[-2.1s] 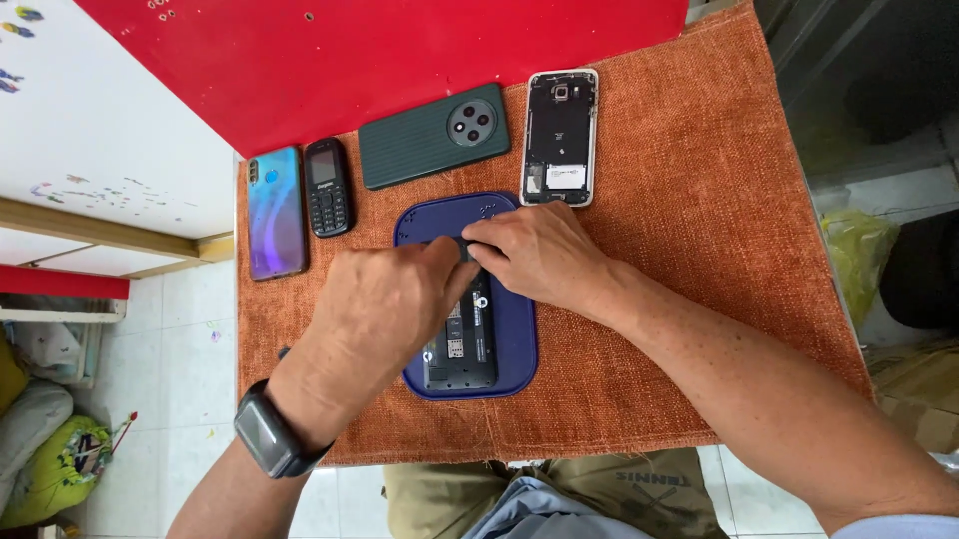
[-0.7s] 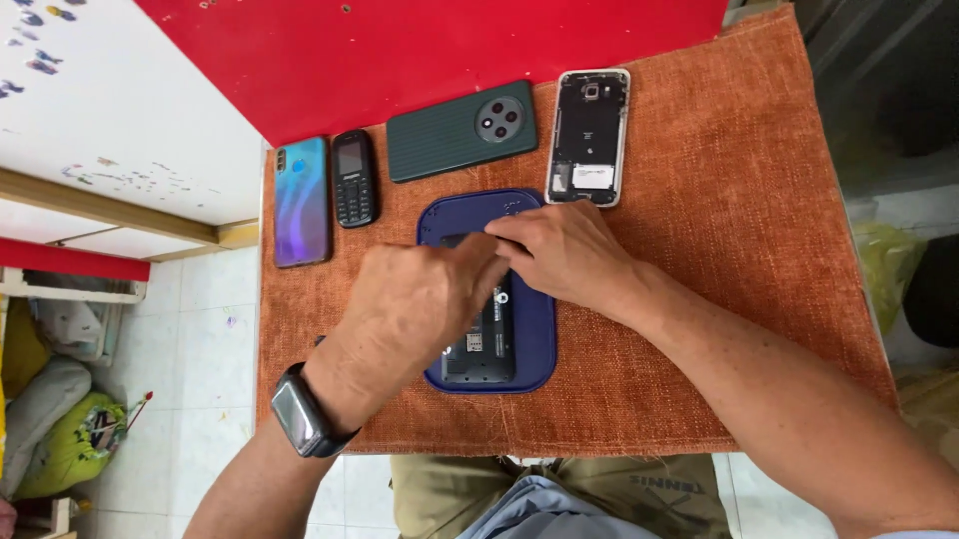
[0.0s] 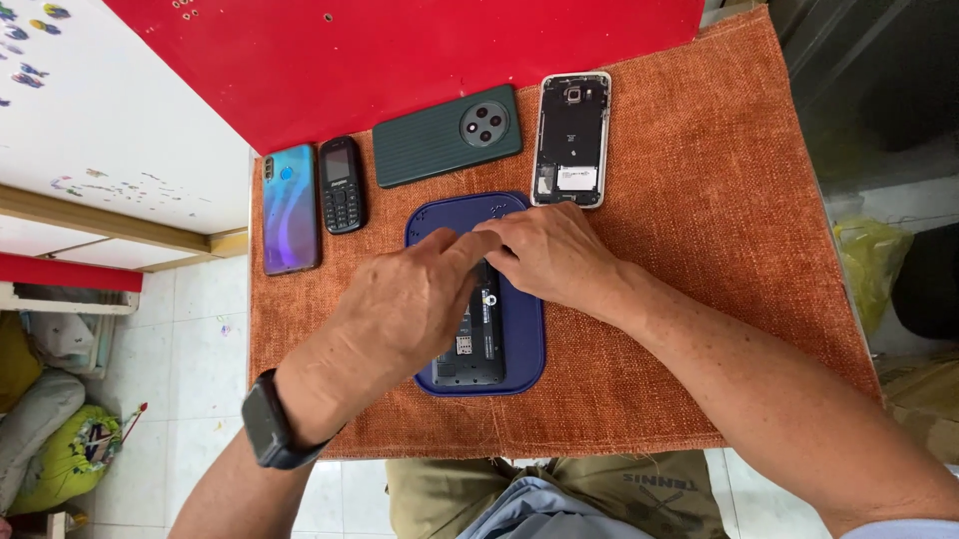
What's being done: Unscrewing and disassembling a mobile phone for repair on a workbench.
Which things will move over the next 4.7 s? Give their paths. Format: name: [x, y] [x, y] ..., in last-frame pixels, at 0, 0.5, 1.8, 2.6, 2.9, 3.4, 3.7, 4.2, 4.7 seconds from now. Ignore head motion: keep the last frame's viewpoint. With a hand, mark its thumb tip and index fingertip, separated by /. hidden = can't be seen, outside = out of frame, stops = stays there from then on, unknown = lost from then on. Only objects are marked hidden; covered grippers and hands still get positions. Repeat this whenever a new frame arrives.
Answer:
left hand: [461, 266]/[485, 243] [472, 267]/[493, 244] [473, 259]/[476, 249] [475, 266]/[452, 258] [469, 261]/[468, 259] [471, 257]/[464, 259] [470, 254]/[463, 257] [457, 246]/[437, 261] [480, 264]/[459, 263]
right hand: [488, 253]/[480, 239] [490, 251]/[485, 244] [485, 251]/[480, 243] [486, 251]/[477, 240] [485, 254]/[477, 242] [489, 252]/[481, 239] [492, 258]/[486, 249] [480, 260]/[481, 257] [490, 249]/[523, 268]

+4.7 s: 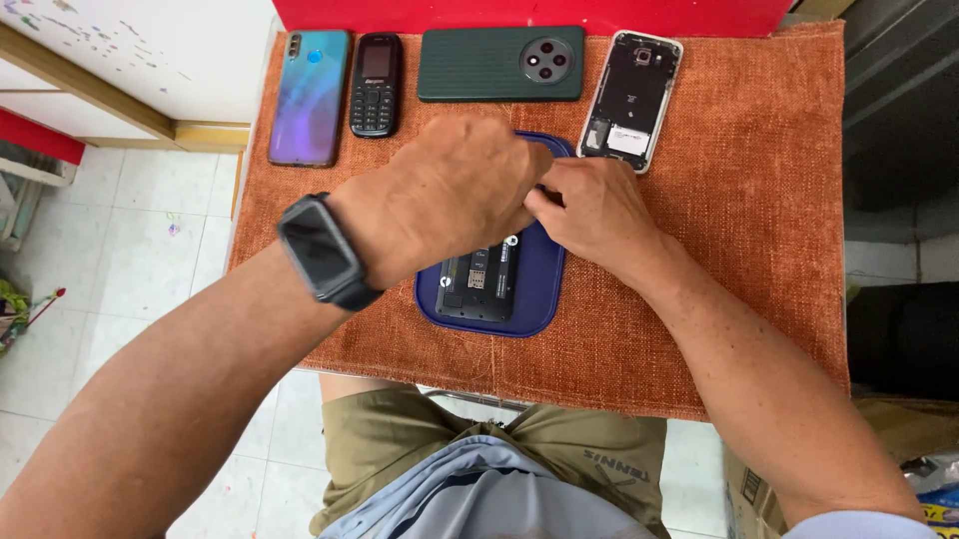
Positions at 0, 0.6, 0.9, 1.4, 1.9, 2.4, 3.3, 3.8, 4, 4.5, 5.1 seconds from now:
left hand: [526, 190]/[501, 185] [496, 180]/[491, 189] [497, 179]/[499, 191] [494, 193]/[490, 211] [504, 177]/[491, 194] [499, 195]/[482, 208] [492, 190]/[469, 209] [519, 189]/[482, 203] [490, 198]/[478, 206] [502, 185]/[483, 198] [511, 204]/[493, 216]
right hand: [530, 183]/[559, 209] [532, 191]/[547, 207] [532, 189]/[551, 211] [527, 178]/[543, 200] [529, 188]/[521, 188] [525, 189]/[520, 184] [525, 191]/[519, 180] [525, 191]/[520, 180] [527, 193]/[522, 184] stops

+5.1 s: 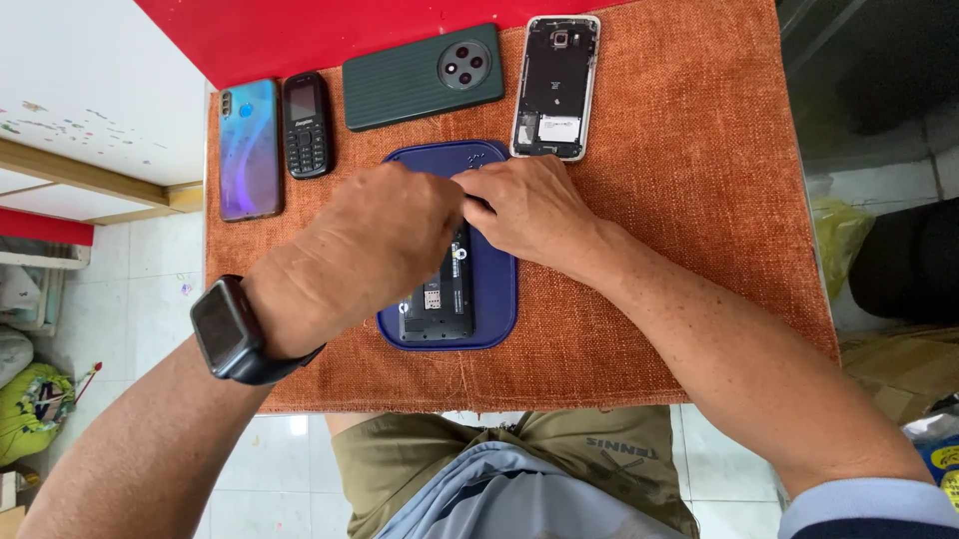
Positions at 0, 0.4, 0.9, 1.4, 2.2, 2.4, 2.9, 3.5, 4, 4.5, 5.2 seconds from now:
left hand: [439, 221]/[427, 235] [445, 211]/[431, 224] [452, 224]/[440, 216] [449, 211]/[423, 220] [440, 227]/[439, 236] [424, 231]/[420, 243] [437, 209]/[417, 225] [446, 230]/[412, 239] [451, 221]/[411, 235] [424, 220]/[413, 239] [421, 221]/[410, 245]

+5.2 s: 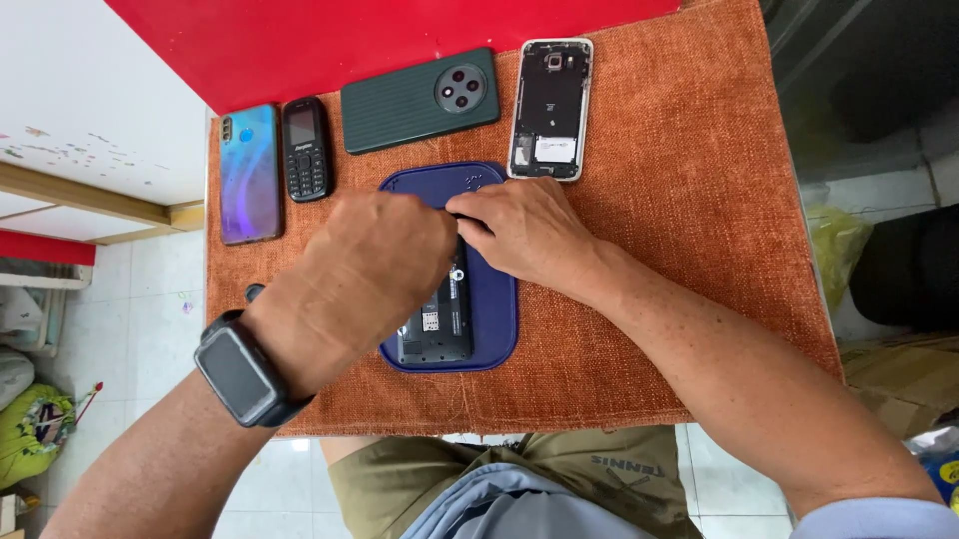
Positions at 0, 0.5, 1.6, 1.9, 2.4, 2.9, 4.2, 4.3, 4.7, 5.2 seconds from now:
left hand: [418, 246]/[408, 269] [441, 226]/[417, 257] [432, 244]/[419, 255] [424, 252]/[435, 268] [433, 252]/[414, 268] [425, 246]/[404, 268] [437, 253]/[418, 263] [440, 242]/[418, 262] [430, 249]/[411, 269] [427, 255]/[407, 268]

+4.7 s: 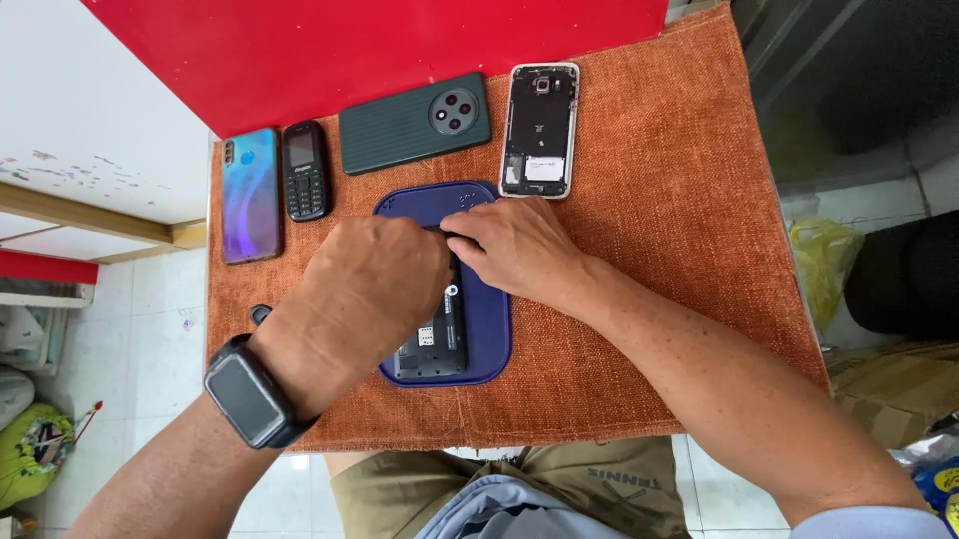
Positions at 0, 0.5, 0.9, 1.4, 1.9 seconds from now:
small precision screwdriver: hidden hidden [429, 265] [343, 255] [333, 251]
left hand: [424, 266]/[405, 286] [421, 271]/[402, 285] [373, 268]/[374, 290] [331, 263]/[305, 270] [316, 250]/[296, 271]
right hand: [454, 241]/[451, 237] [454, 242]/[447, 234] [451, 241]/[449, 235] [394, 267]/[384, 244] [366, 247]/[384, 256]

